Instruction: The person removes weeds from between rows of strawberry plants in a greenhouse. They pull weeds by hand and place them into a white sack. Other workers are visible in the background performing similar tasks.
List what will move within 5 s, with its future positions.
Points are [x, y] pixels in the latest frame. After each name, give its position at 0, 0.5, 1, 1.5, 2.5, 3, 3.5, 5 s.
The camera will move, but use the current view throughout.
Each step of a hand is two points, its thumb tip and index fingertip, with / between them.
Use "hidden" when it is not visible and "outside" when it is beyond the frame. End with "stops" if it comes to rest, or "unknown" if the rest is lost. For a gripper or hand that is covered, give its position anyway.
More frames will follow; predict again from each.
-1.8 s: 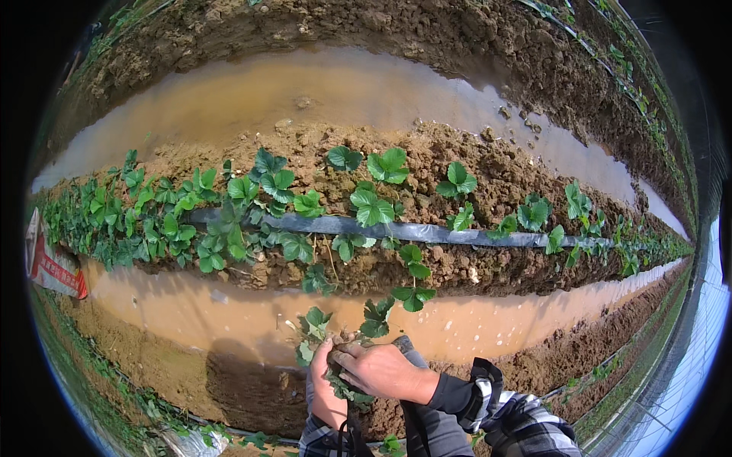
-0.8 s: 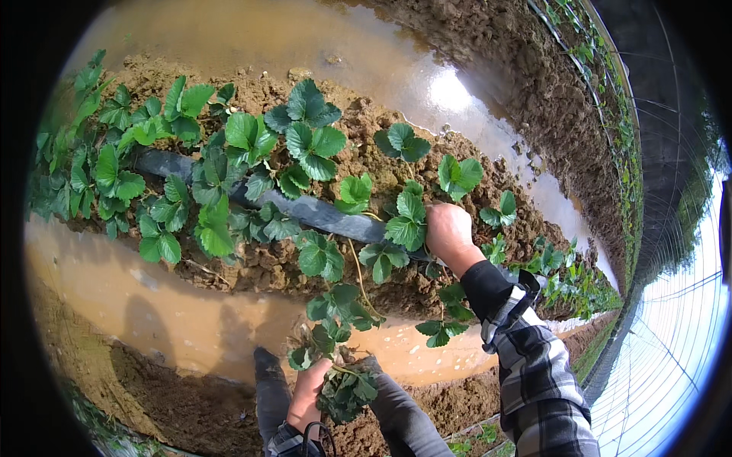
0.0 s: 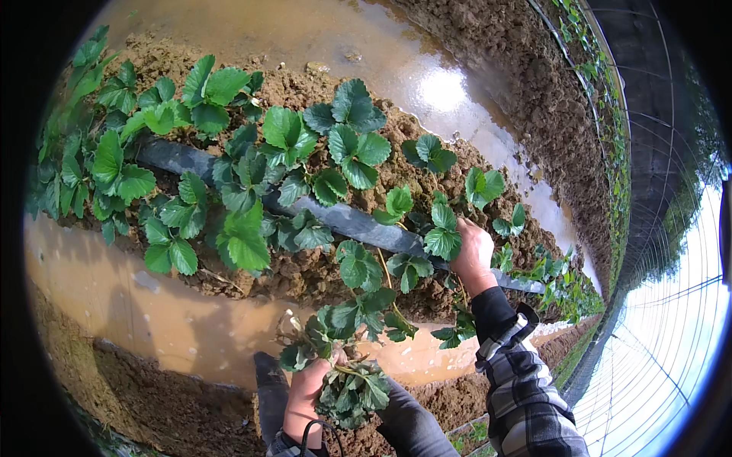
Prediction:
small dark green strawberry leaf: [429, 155] [429, 155] [429, 155] [471, 163] hidden hidden hidden hidden
left hand: [331, 350]/[337, 354] [338, 345]/[344, 343] [338, 341]/[346, 345] [341, 347]/[346, 342] [333, 343]/[343, 333] [329, 353]/[337, 357] [329, 357]/[335, 361] [323, 350]/[328, 355]
right hand: [458, 249]/[457, 230] [476, 182]/[474, 183] [441, 191]/[442, 190] [438, 196]/[443, 192] [375, 356]/[366, 339] [430, 244]/[428, 233] [462, 228]/[457, 220] [454, 235]/[453, 228]

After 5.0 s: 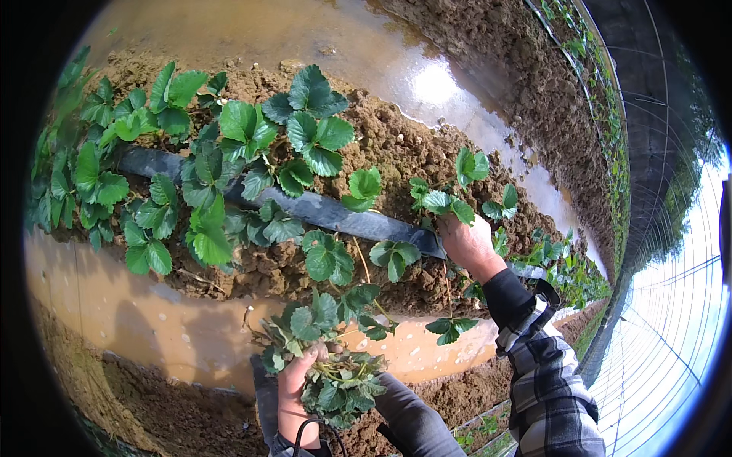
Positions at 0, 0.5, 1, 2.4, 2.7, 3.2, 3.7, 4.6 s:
bundle of strawberry leaves and runners: [329, 366] [333, 361] [329, 363] [321, 371] [321, 369] [329, 363] [316, 362] [310, 361]
left hand: [308, 348]/[314, 353] [312, 348]/[319, 354] [312, 353]/[321, 352] [303, 355]/[311, 359] [304, 353]/[313, 359] [316, 350]/[323, 340] [290, 346]/[295, 334] [291, 349]/[291, 335]
right hand: [441, 223]/[441, 215] [443, 234]/[441, 231] [470, 218]/[471, 217] [425, 213]/[428, 203] [438, 228]/[432, 223] [410, 292]/[406, 282] [393, 235]/[387, 214] [417, 197]/[420, 197]

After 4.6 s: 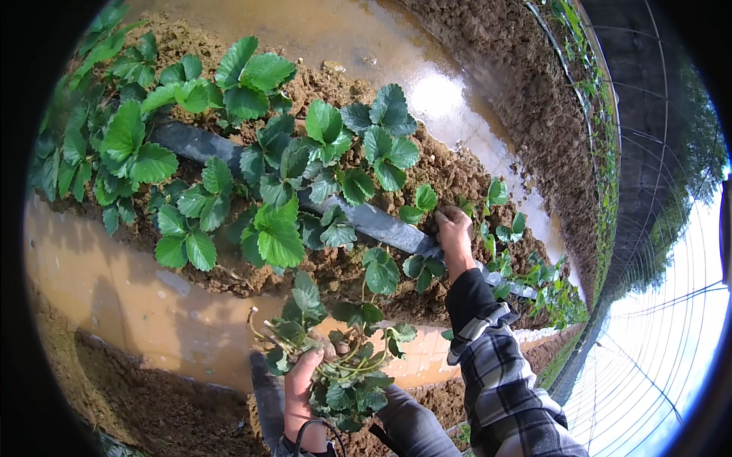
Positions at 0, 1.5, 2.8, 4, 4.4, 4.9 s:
bundle of strawberry leaves and runners: [337, 363] [346, 368] [340, 368] [341, 367] [336, 370] [325, 372]
strawberry runner with leafy tip: [366, 315] [366, 315] [366, 315] [366, 315] [366, 315] [397, 312]
right hand: [435, 214]/[436, 214] [416, 243]/[415, 229] [408, 234]/[413, 233] [477, 247]/[473, 247] [382, 260]/[390, 262] [428, 252]/[425, 242]

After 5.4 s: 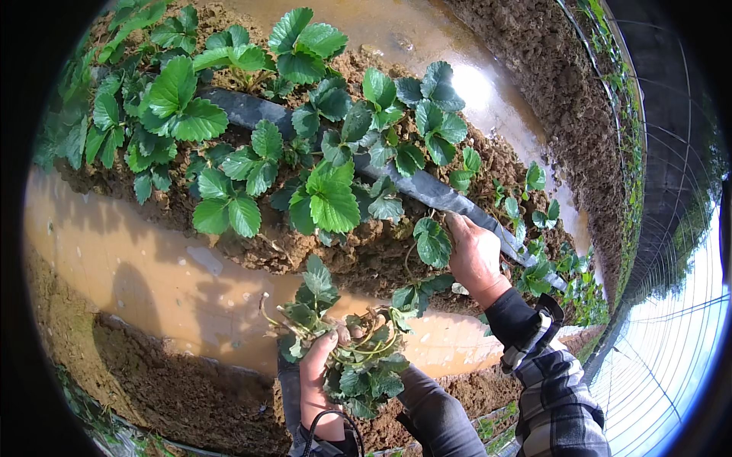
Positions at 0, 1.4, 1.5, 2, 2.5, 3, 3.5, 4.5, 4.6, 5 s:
strawberry runner with leafy tip: [419, 292] [404, 304] [407, 304] [415, 301] hidden hidden hidden [386, 309] [388, 303] [388, 298]
left hand: [332, 333]/[332, 326] [340, 328]/[339, 320] [340, 328]/[339, 320] [337, 329]/[338, 321] [332, 328]/[337, 319] [325, 329]/[327, 319] [323, 329]/[324, 319] [314, 328]/[314, 316] stops
right hand: [451, 235]/[446, 218] [417, 269]/[416, 240] [422, 265]/[422, 239] [432, 244]/[434, 231] [375, 251]/[375, 233] [354, 214]/[359, 209] [383, 236]/[389, 221] [380, 253]/[389, 231] [383, 243]/[402, 204] [389, 235]/[405, 207]

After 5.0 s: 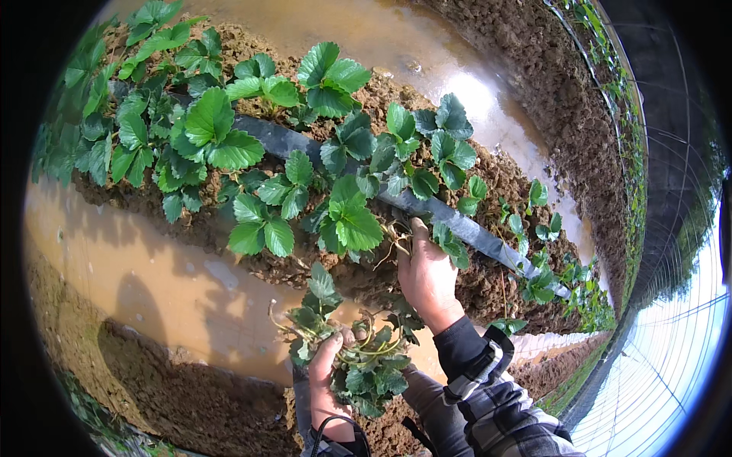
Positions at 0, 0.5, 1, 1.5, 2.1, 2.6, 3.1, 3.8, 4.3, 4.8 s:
bundle of strawberry leaves and runners: [356, 356] [353, 356] [352, 357] [354, 351] [366, 349] [368, 347] hidden hidden hidden hidden
strawberry runner with leafy tip: [403, 308] [401, 285] [382, 287] [404, 309] hidden hidden hidden hidden hidden hidden
large dark green strawberry leaf: [447, 118] [447, 118] [447, 118] [447, 118] [447, 118] [447, 118] [447, 118] hidden hidden [460, 168]
left hand: [336, 336]/[336, 323] [334, 337]/[334, 324] [326, 335]/[338, 329] [331, 329]/[343, 311] [339, 326]/[344, 311] [346, 335]/[351, 321] unknown
right hand: [403, 251]/[417, 225] [417, 233]/[423, 228] [389, 247]/[381, 238] [365, 356]/[364, 342] [407, 244]/[406, 220] [390, 191]/[397, 198] [464, 162]/[456, 162] [412, 170]/[412, 170] [409, 161]/[411, 164] [472, 151]/[474, 149]

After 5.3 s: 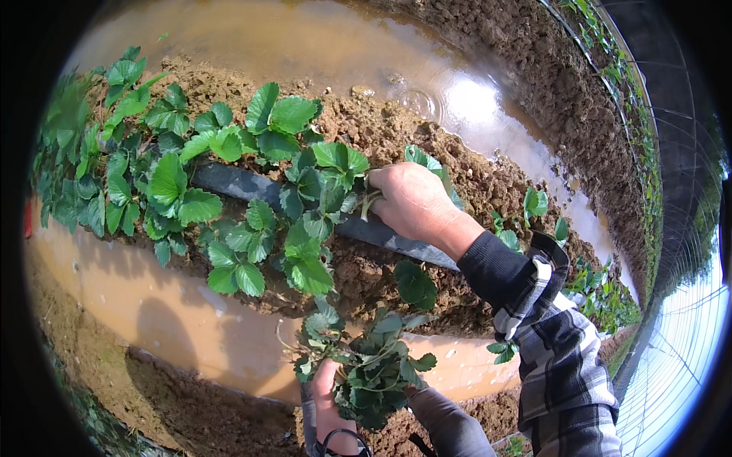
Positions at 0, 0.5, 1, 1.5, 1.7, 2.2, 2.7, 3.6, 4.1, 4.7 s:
large dark green strawberry leaf: hidden hidden hidden [519, 204] [492, 172] hidden hidden hidden hidden hidden
right hand: [382, 207]/[384, 197] [381, 196]/[386, 188] [354, 237]/[352, 228] [528, 192]/[521, 171] [493, 153]/[484, 145] [325, 156]/[312, 150] [302, 164]/[297, 158] [277, 162]/[286, 156] [279, 161]/[277, 155] [324, 181]/[318, 162]

